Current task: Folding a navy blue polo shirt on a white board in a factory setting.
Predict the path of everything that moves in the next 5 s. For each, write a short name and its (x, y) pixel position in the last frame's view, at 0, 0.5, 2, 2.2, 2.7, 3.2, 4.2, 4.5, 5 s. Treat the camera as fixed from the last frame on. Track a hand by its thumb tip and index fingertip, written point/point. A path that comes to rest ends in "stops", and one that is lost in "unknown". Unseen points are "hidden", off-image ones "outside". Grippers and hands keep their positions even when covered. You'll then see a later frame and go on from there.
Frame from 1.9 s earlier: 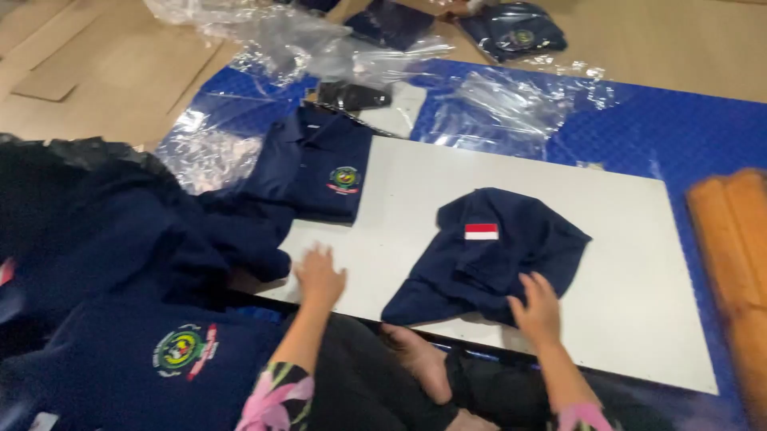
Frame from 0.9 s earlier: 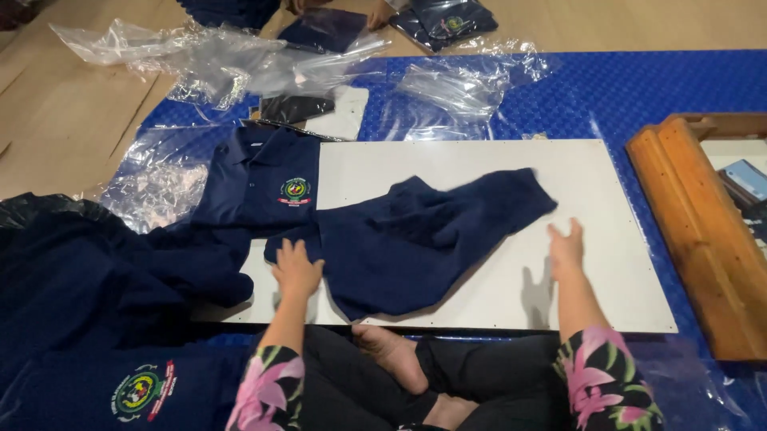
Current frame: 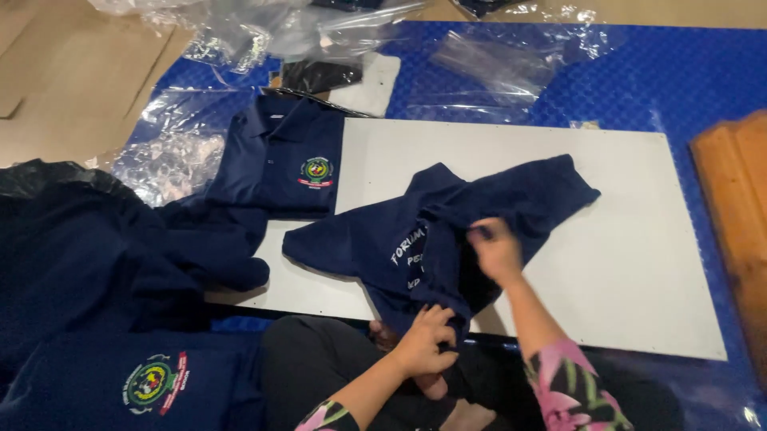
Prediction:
navy blue polo shirt: (437, 239) (497, 263) (517, 237) (515, 230) (510, 230) (501, 229) (516, 250) (523, 252) (504, 255)
left hand: (454, 358)/(451, 348) (406, 242)/(400, 225) (371, 241)/(374, 254) (369, 222)/(372, 241) (338, 214)/(339, 224) (349, 251)/(342, 258) (358, 267)/(358, 257) (370, 206)/(370, 203) (377, 191)/(361, 207)
right hand: (473, 233)/(475, 226) (605, 294)/(631, 290) (701, 345)/(718, 343) (627, 265)/(643, 255) (584, 258)/(609, 251) (593, 267)/(616, 258) (610, 280)/(640, 257) (566, 233)/(586, 219) (573, 202)/(602, 191)

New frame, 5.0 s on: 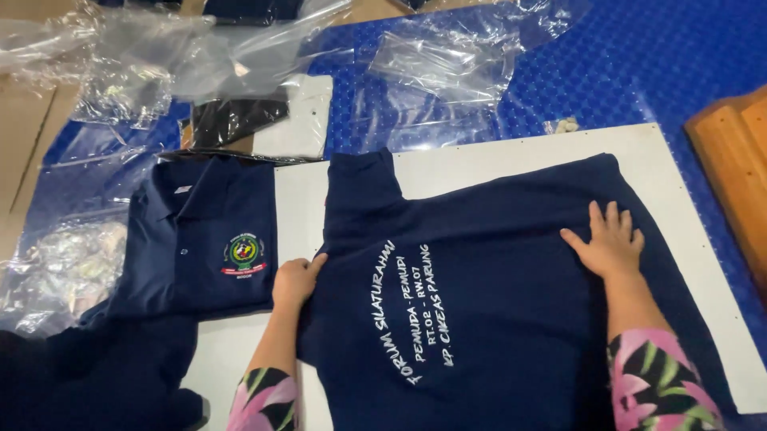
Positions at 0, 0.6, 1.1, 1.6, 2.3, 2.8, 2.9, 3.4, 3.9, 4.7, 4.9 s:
navy blue polo shirt: (491, 305) (489, 287) (482, 282) (488, 282) (478, 276) (476, 272) (472, 264) (473, 242) (480, 247) (485, 256) (479, 258)
left hand: (325, 255)/(312, 273) (343, 226)/(334, 222) (317, 177)/(333, 196) (400, 217)/(370, 201) (321, 169)/(306, 181) (363, 219)/(341, 195) (360, 213)/(328, 181) (354, 177)/(334, 153) (366, 254)/(348, 220) (355, 382)/(354, 343) outside/(362, 376)
right hand: (563, 227)/(594, 206) (539, 174)/(533, 164) (558, 175)/(554, 169) (558, 175)/(556, 169) (557, 170)/(571, 150) (577, 172)/(584, 164) (575, 168)/(599, 146) (585, 144)/(590, 138) (586, 236)/(612, 204) (637, 311)/(660, 292) (666, 329)/(706, 330)

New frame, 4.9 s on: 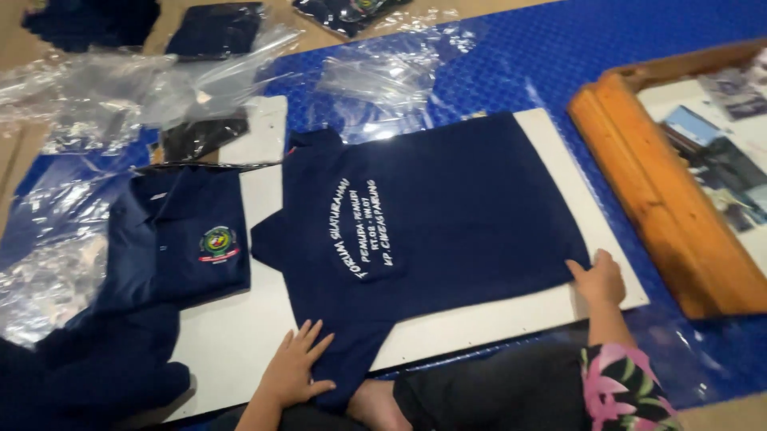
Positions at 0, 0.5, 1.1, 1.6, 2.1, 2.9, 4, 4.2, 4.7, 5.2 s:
navy blue polo shirt: (419, 225) (419, 228) (421, 227) (423, 226) (413, 230) (431, 247) stops
left hand: (335, 386)/(333, 335) (314, 360)/(321, 336) (312, 361)/(327, 344) (273, 242)/(292, 264) (279, 291)/(279, 290) (349, 297)/(349, 293) (353, 303)/(346, 274) stops
right hand: (568, 261)/(597, 257) (599, 269)/(607, 258) (584, 285)/(576, 275) (574, 235)/(573, 224) (558, 231)/(574, 244) (417, 226)/(417, 225) (382, 224)/(378, 221) (359, 240)/(360, 240) (315, 246)/(332, 241) (359, 252)/(375, 246)

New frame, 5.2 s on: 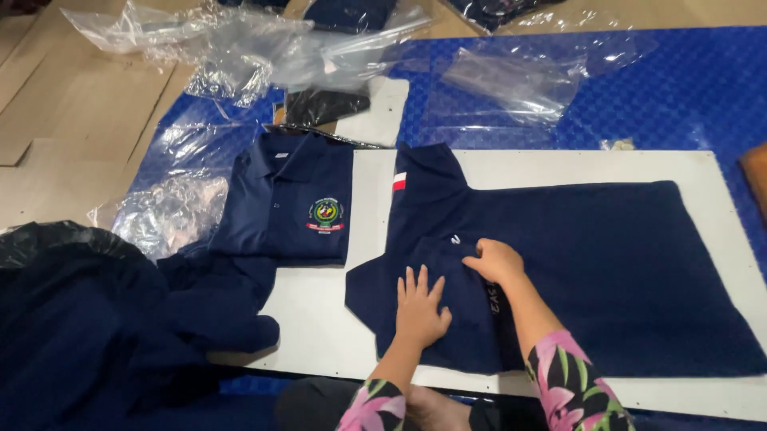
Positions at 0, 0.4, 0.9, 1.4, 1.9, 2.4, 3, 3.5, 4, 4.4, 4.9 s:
navy blue polo shirt: (539, 275) (540, 276) (541, 273) (545, 273) (545, 273) (543, 270) (535, 288) (531, 300) (520, 295) (524, 297) (526, 312)
left hand: (445, 312)/(442, 279) (392, 275)/(410, 285) (409, 290)/(409, 285) (406, 310)/(399, 285) (355, 330)/(355, 323) (388, 333)/(384, 329) (373, 355)/(368, 357) (377, 235)/(372, 249) (375, 230)/(364, 243) (407, 198)/(403, 199) (370, 258)/(380, 257)
right hand: (462, 259)/(479, 258) (469, 350)/(470, 337) (487, 301)/(486, 311) (431, 341)/(441, 300) (587, 340)/(603, 309) (644, 334)/(677, 321) (646, 362)/(684, 339) (630, 261)/(648, 242) (616, 238)/(639, 218) (642, 218)/(617, 196) (696, 267)/(685, 260)

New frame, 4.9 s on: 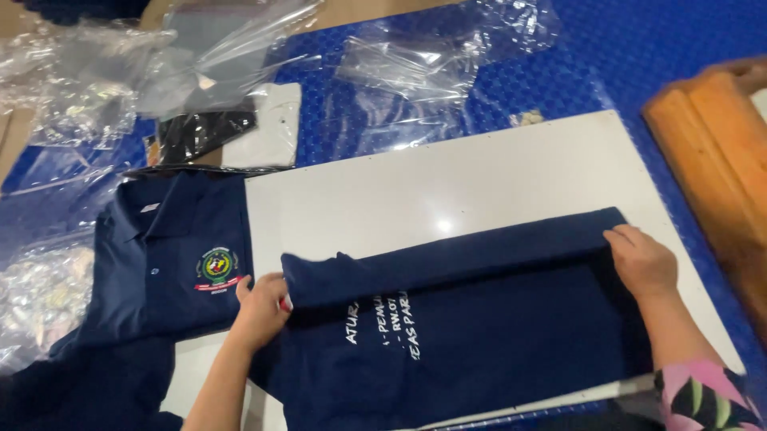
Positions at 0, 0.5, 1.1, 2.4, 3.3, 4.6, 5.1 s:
navy blue polo shirt: (461, 326) (467, 324) (469, 323) (469, 324) (461, 320) (442, 316) (407, 322)
left hand: (280, 310)/(291, 305) (296, 291)/(300, 289) (302, 296)/(301, 295) (304, 300)/(326, 312) (332, 295)/(312, 278) (565, 363)/(552, 329) (511, 274)/(500, 264)
right hand: (617, 237)/(606, 232) (514, 237)/(509, 231) (373, 264)/(378, 262) (359, 315)/(351, 305) (455, 242)/(472, 226) (627, 313)/(641, 300) (553, 356)/(545, 312)

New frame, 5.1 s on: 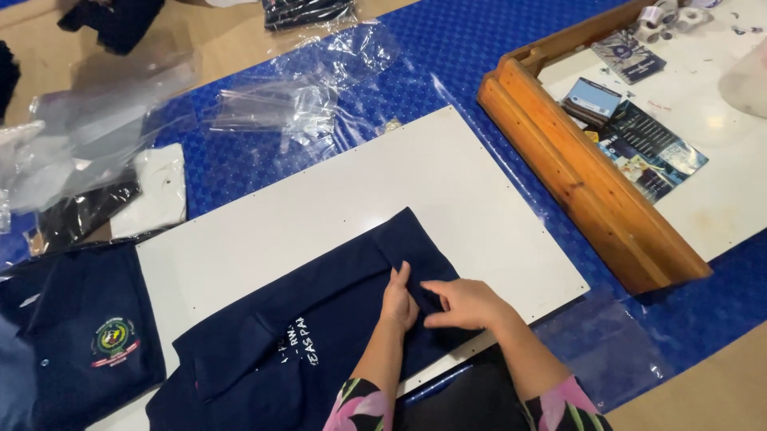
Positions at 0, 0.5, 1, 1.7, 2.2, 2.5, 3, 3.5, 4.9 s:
navy blue polo shirt: (318, 335) (319, 332) (323, 337) (353, 323) (329, 332) (325, 321) (316, 330) (317, 340) (313, 344)
left hand: (404, 265)/(398, 259) (409, 268)/(394, 259) (415, 286)/(411, 275) (444, 267)/(445, 241) (280, 369)/(271, 340) (317, 374)/(290, 358) (248, 374)/(259, 388) (253, 418)/(252, 408) (254, 420)/(253, 423)
right hand: (428, 324)/(422, 289) (403, 259)/(412, 232) (446, 295)/(458, 270) (378, 381)/(376, 352) (373, 406)/(376, 350) (396, 327)/(386, 301) (367, 374)/(389, 362) (392, 387)/(398, 382) (388, 356)/(401, 351)

